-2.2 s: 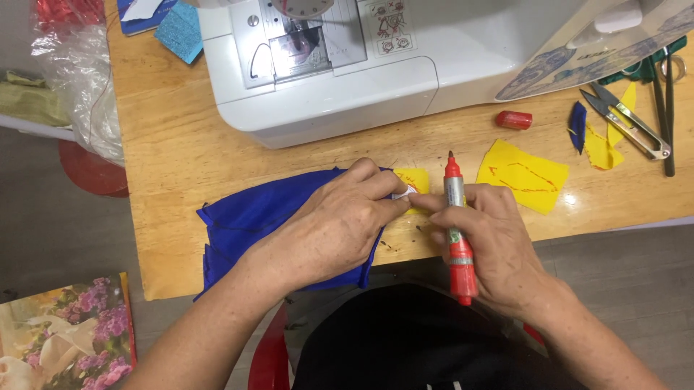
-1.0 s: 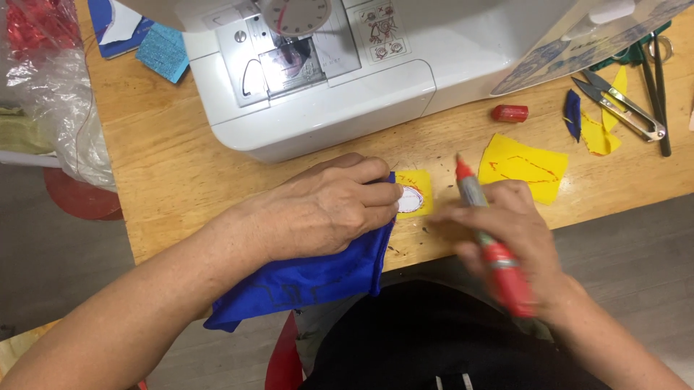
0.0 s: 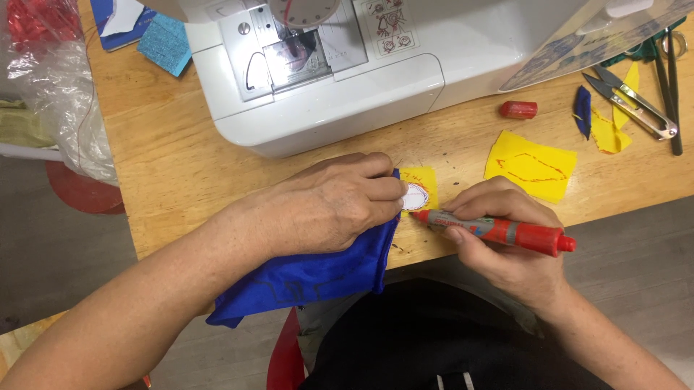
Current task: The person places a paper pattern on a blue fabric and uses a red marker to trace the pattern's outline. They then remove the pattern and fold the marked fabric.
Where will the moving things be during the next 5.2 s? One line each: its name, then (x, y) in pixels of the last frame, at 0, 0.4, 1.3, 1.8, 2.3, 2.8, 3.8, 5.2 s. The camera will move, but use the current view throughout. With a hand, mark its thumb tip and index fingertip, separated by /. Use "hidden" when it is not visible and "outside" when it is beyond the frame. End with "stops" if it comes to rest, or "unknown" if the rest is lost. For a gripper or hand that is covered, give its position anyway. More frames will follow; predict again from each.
red marker: (493, 230) (499, 229) (504, 234) (508, 228) (529, 224) (523, 214) (483, 232) (558, 235)
left hand: (373, 208)/(380, 218) (376, 207)/(380, 219) (378, 207)/(379, 219) (378, 210)/(380, 220) (395, 211)/(389, 214) (397, 213)/(391, 216) (391, 211)/(399, 210) (406, 198)/(398, 186)
right hand: (444, 231)/(458, 217) (449, 226)/(461, 216) (454, 227)/(467, 218) (457, 225)/(470, 213) (482, 225)/(506, 206) (478, 212)/(496, 197) (440, 237)/(451, 221) (517, 243)/(526, 218)

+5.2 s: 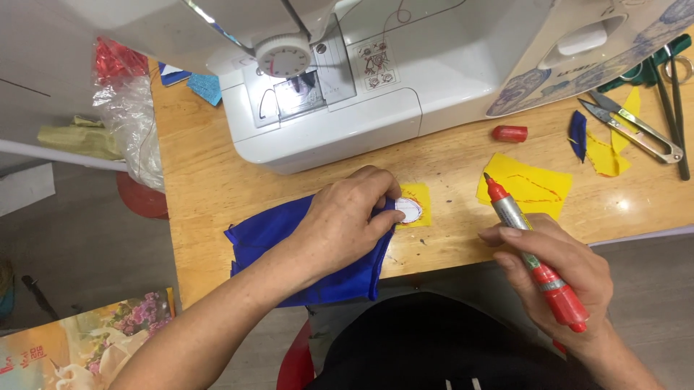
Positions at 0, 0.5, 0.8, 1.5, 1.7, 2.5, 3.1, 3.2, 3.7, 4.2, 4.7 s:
red marker: (532, 253) (529, 252) (531, 253) (537, 293) (542, 315) (553, 332) (668, 298) outside (626, 297) (594, 295) outside
small white paper pattern: (408, 210) (405, 213) (374, 220) (329, 261) (368, 289) (465, 304) (496, 228) (521, 220) (176, 57) hidden hidden
left hand: (399, 213)/(392, 202) (396, 215)/(390, 206) (363, 226)/(348, 226) (322, 264)/(309, 268) (358, 291)/(352, 300) (451, 305)/(443, 311) (483, 227)/(482, 228) (502, 216)/(498, 221) (167, 61)/(155, 62) outside (272, 204)/(278, 189)
right hand: (496, 259)/(501, 236) (490, 262)/(494, 238) (496, 262)/(500, 239) (505, 275)/(514, 251) (507, 287)/(515, 263) (476, 315)/(501, 278) (560, 272)/(590, 244) (583, 269)/(614, 245) (536, 265)/(570, 233) (529, 270)/(560, 240) (618, 269)/(633, 220)

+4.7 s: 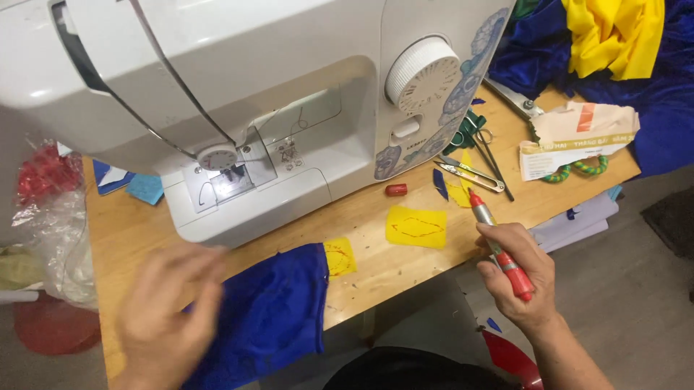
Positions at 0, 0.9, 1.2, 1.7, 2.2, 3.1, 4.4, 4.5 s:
red marker: (499, 245) (463, 210) (467, 222) (467, 246) (530, 135) (490, 144) stops
red marker cap: (396, 190) (414, 199) (419, 216) (425, 240) (502, 117) (466, 116) hidden hidden
blue fabric with yellow tab: (264, 311) (264, 311) (264, 311) (264, 311) (280, 326) (257, 320) (253, 340) (264, 339)
left hand: (215, 267)/(220, 254) (400, 207)/(407, 201) (419, 226)/(416, 218) (416, 247)/(414, 244) (298, 259)/(299, 257) (302, 308)/(315, 263) (234, 334)/(227, 295) (233, 338)/(230, 316)
right hand: (483, 266)/(480, 230) (459, 221)/(453, 201) (476, 233)/(466, 215) (467, 257)/(466, 240) (538, 150)/(529, 139) (405, 257)/(403, 248) (312, 267)/(317, 249) (327, 265)/(322, 241)

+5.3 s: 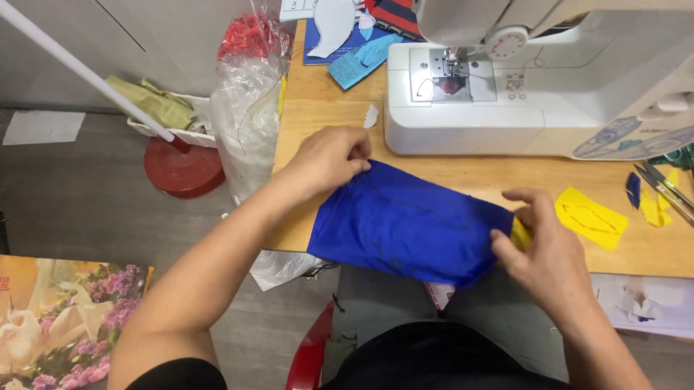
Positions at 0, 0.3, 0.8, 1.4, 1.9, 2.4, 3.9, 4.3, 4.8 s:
blue fabric with yellow tab: (410, 224) (418, 215) (384, 225) (387, 204) (399, 205) (400, 203) (411, 196) stops
left hand: (364, 167)/(363, 158) (369, 239)/(363, 213) (327, 192)/(326, 184) (328, 166)/(319, 164) (351, 194)/(339, 190) (356, 166)/(348, 167) (367, 145)/(355, 142) (372, 143)/(366, 147) (363, 134)/(364, 145)
right hand: (495, 237)/(509, 199) (492, 237)/(496, 202) (446, 295)/(442, 294) (459, 245)/(455, 234) (477, 239)/(467, 226) (476, 228)/(469, 212) stops

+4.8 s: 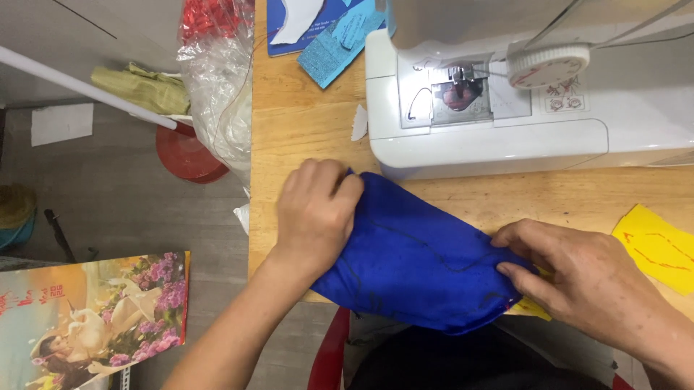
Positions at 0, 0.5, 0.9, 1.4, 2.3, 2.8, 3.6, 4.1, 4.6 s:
blue fabric with yellow tab: (418, 260) (405, 254) (399, 255) (407, 252) (392, 253) (410, 259) (345, 261) (354, 260) (354, 258)
left hand: (344, 175)/(347, 189) (313, 236)/(296, 232) (298, 245)/(289, 257) (385, 295)/(391, 247) (422, 361)/(431, 374) (373, 282)/(352, 237) (321, 288)/(338, 257) (358, 225)/(363, 216) (373, 217)/(373, 220)
right hand: (504, 274)/(495, 250) (505, 271)/(501, 250) (507, 271)/(504, 242) (505, 262)/(506, 236) (502, 251)/(504, 239) (507, 278)/(511, 275) (420, 319)/(420, 306) (425, 292)/(427, 275) (432, 260)/(434, 259)

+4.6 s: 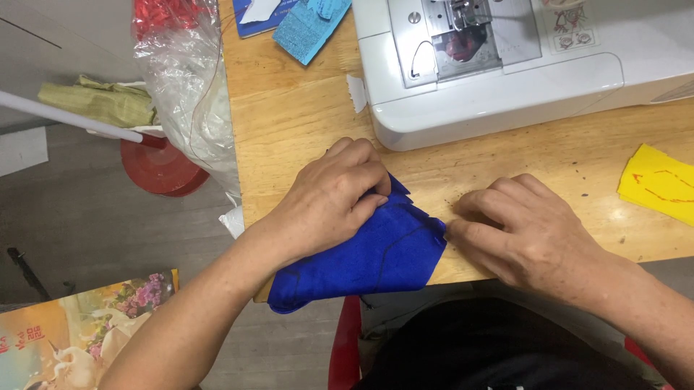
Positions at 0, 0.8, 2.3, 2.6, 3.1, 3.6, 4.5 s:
blue fabric with yellow tab: (367, 241) (369, 242) (374, 238) (376, 241) (367, 252) (422, 235) (444, 242)
left hand: (380, 194)/(380, 197) (387, 198)/(390, 188) (373, 186)/(382, 191) (398, 201)/(386, 188) (407, 202)/(390, 192) (407, 276)/(410, 227) (347, 323)/(338, 323)
right hand: (451, 229)/(453, 227) (454, 228)/(458, 219) (450, 240)/(445, 221) (451, 238)/(451, 222) (430, 272)/(419, 240) (455, 301)/(473, 266) (441, 274)/(415, 230)

